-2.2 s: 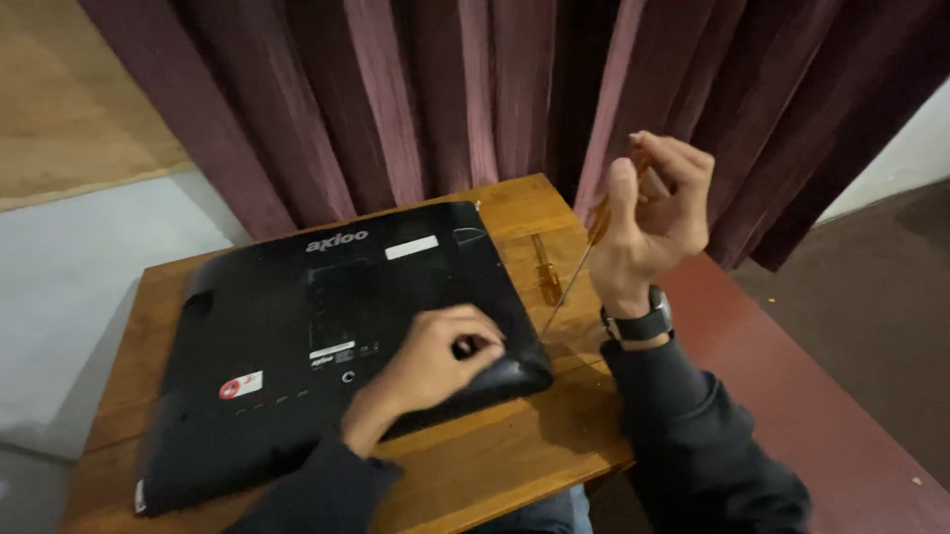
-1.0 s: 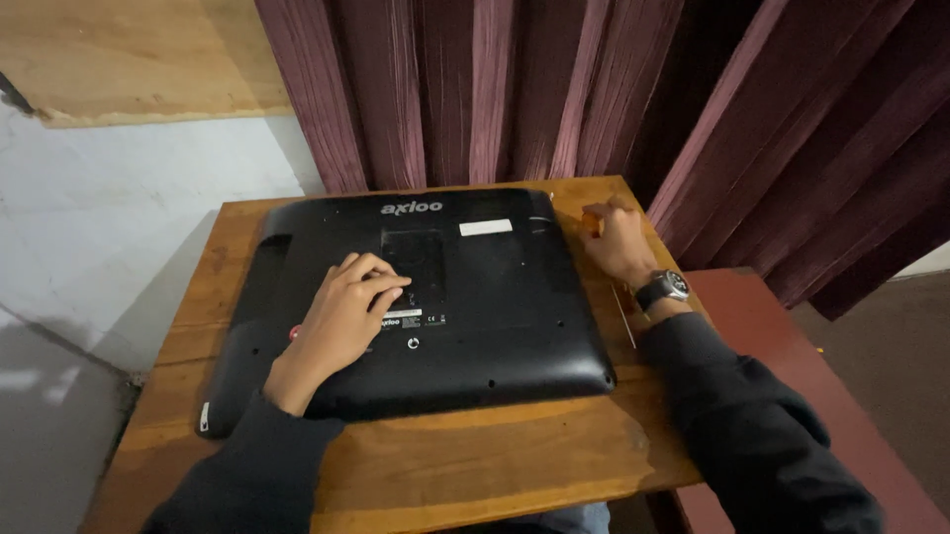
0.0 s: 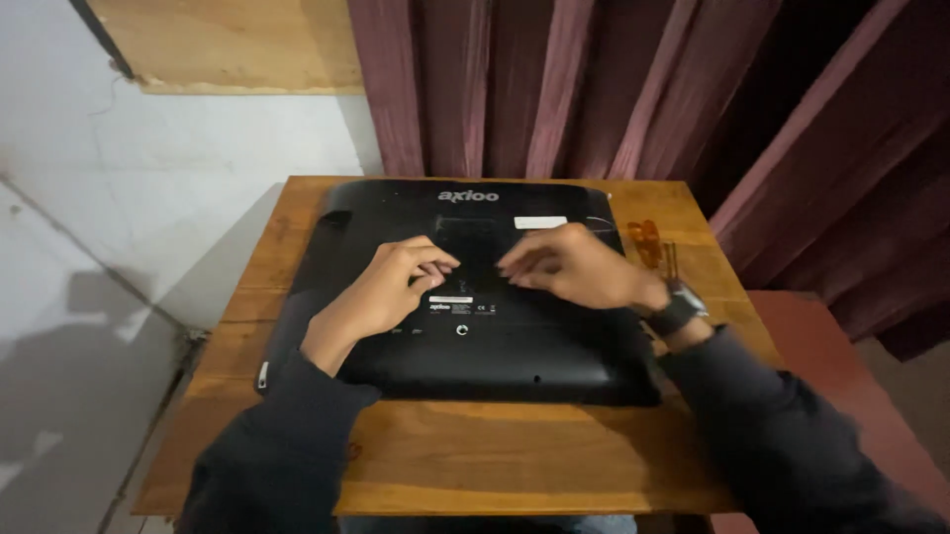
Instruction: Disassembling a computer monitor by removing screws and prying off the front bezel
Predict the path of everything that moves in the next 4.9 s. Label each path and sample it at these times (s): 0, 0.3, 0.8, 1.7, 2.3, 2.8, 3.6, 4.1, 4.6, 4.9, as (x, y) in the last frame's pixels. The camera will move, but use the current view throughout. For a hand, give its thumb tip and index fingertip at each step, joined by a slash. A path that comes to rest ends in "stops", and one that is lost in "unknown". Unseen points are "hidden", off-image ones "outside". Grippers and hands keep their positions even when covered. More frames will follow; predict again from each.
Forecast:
left hand: (437, 279)/(454, 266) (416, 254)/(433, 242) (419, 265)/(433, 260) (448, 274)/(459, 257) (430, 261)/(437, 243) (434, 264)/(439, 251) (433, 268)/(437, 256) (434, 265)/(437, 253) (397, 213)/(454, 211) (379, 240)/(451, 212)
right hand: (524, 277)/(502, 263) (461, 264)/(447, 271) (454, 277)/(451, 285) (480, 268)/(464, 268) (482, 275)/(470, 284) (481, 282)/(475, 288) (497, 275)/(481, 284) (519, 278)/(486, 289) (468, 239)/(444, 240) (425, 286)/(413, 305)

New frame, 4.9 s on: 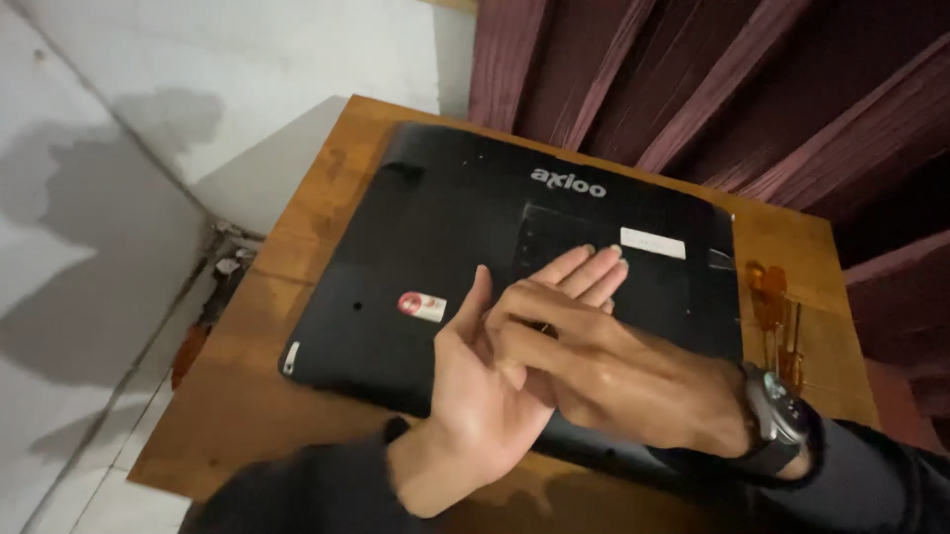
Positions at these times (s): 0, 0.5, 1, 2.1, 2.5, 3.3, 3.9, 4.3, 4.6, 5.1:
bunch of small black screws: hidden (496, 386) (445, 393) (423, 407) (423, 405) (436, 392) (474, 402) (440, 387) (416, 384) (414, 388)
left hand: (486, 263)/(596, 249) (465, 287)/(559, 254) (407, 309)/(487, 268) (392, 316)/(469, 277) (394, 316)/(473, 278) (404, 311)/(479, 277) (453, 317)/(525, 286) (411, 311)/(477, 268) (386, 307)/(450, 263) (385, 308)/(450, 266)
right hand: (538, 349)/(521, 378) (544, 368)/(502, 394) (587, 314)/(581, 315) (585, 338)/(561, 325) (583, 328)/(571, 322) (636, 328)/(588, 325) (504, 397)/(496, 433) (572, 305)/(557, 315) (562, 313)/(530, 302) (584, 315)/(535, 308)

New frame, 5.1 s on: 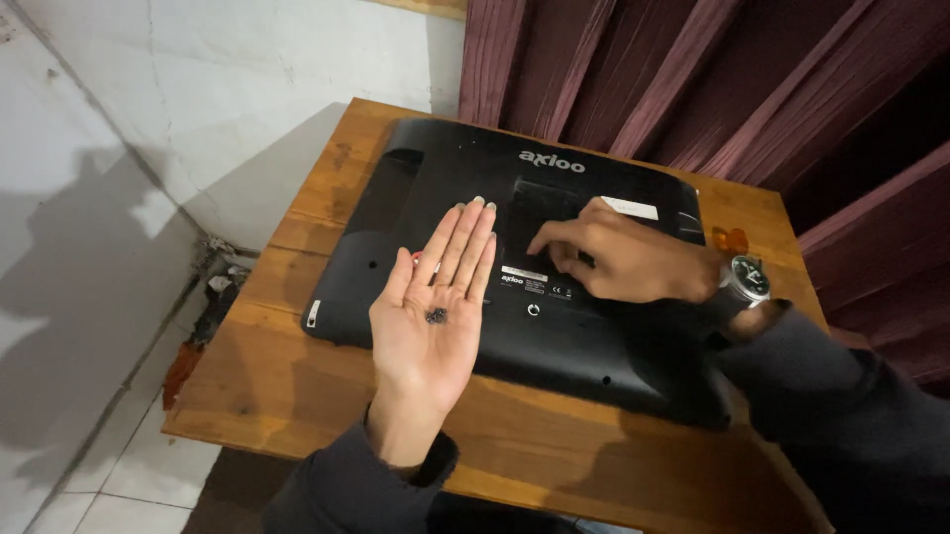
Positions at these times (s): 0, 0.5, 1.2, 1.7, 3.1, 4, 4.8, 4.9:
bunch of small black screws: (435, 316) (431, 315) hidden hidden hidden hidden (263, 337) (263, 337)
left hand: (407, 247)/(461, 210) (400, 249)/(454, 214) (253, 189)/(277, 225) (230, 164)/(229, 200) (298, 294)/(305, 253) (301, 291)/(314, 258) (218, 272)/(296, 245) (234, 273)/(291, 247)
right hand: (576, 263)/(533, 260) (566, 258)/(535, 252) (514, 393)/(503, 283) (523, 390)/(505, 285) stops

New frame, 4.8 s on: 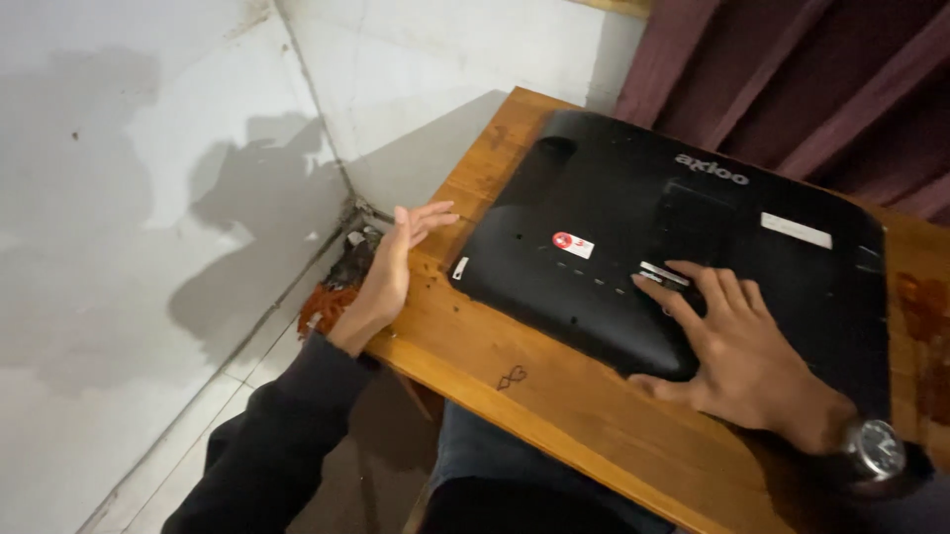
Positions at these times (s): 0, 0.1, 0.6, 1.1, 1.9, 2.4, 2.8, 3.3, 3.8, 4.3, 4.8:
left hand: (402, 216)/(455, 207) (411, 219)/(452, 208) (448, 312)/(451, 262) (422, 297)/(435, 284) (385, 285)/(403, 252) (376, 304)/(402, 253) (400, 285)/(425, 243) (580, 329)/(604, 282) (617, 339)/(635, 318) (612, 334)/(627, 321) (570, 273)/(523, 201)
right hand: (634, 384)/(640, 280) (636, 386)/(641, 279) (657, 401)/(654, 287) (664, 401)/(664, 290) (661, 400)/(662, 288) (660, 399)/(663, 287) (651, 397)/(658, 289) outside (932, 347)/(940, 326) (949, 371)/outside (908, 345)/(925, 323)

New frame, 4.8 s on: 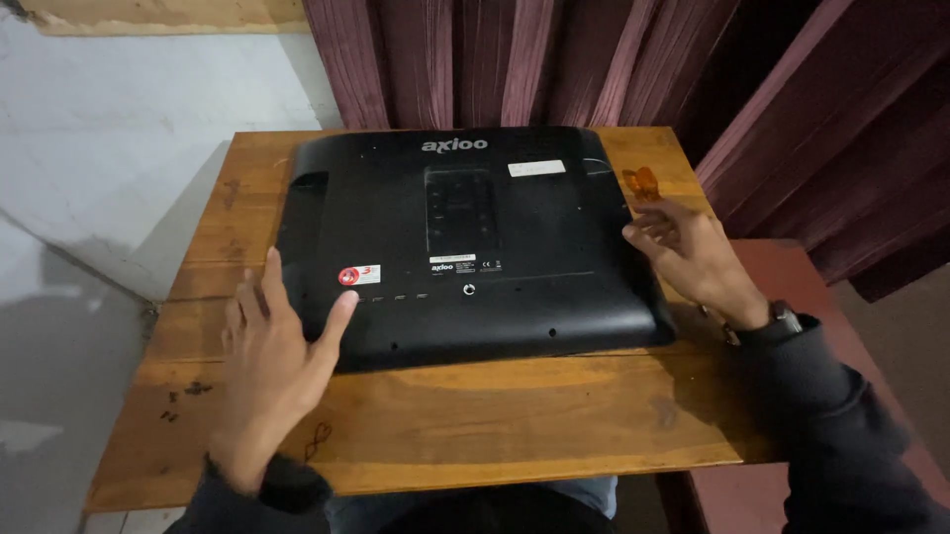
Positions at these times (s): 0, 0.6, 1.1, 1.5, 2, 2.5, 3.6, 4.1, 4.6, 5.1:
black Axioo monitor: (457, 248) (459, 248) (454, 245) (470, 257) (486, 297) (502, 205) (467, 11) (466, 17) (458, 140) (453, 193)
left hand: (351, 304)/(274, 254) (388, 378)/(282, 260) (380, 381)/(285, 260) (403, 429)/(308, 292) (329, 446)/(313, 361) (195, 285)/(166, 224) (243, 22)/outside (246, 59)/(253, 82) (247, 116)/(266, 139) (279, 175)/(277, 208)
right hand: (628, 230)/(634, 206) (617, 243)/(628, 211) (586, 318)/(610, 229) (628, 425)/(620, 258) (660, 424)/(651, 314) (777, 234)/(764, 178) (660, 44)/(659, 59) (663, 43)/(679, 80) (636, 114)/(631, 125) (590, 157)/(610, 173)

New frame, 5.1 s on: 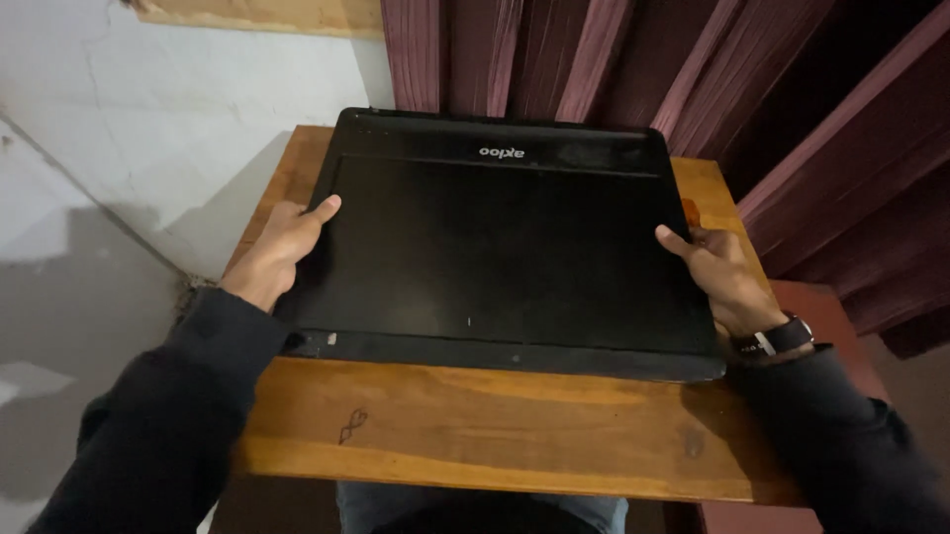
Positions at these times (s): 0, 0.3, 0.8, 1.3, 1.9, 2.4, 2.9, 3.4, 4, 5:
short orange-handled screwdriver: (721, 278) (721, 278) (721, 278) (721, 278) (721, 278) (721, 278) (721, 278) (724, 272) (746, 245) (743, 237)
left hand: (335, 198)/(328, 228) (330, 206)/(324, 233) (332, 196)/(311, 233) (668, 397)/(662, 318) (677, 373)/(667, 325) (761, 350)/(728, 344) (793, 381)/(713, 339) (794, 379)/(719, 339) (367, 126)/(353, 104) (382, 149)/(369, 137)
right hand: (642, 223)/(661, 238) (639, 230)/(648, 254) (655, 227)/(666, 238) (719, 265)/(725, 267) (735, 277)/(720, 276) (722, 259)/(719, 256) (719, 260)/(715, 254) (713, 248)/(718, 256) (746, 243)/(741, 225) (748, 237)/(751, 207)

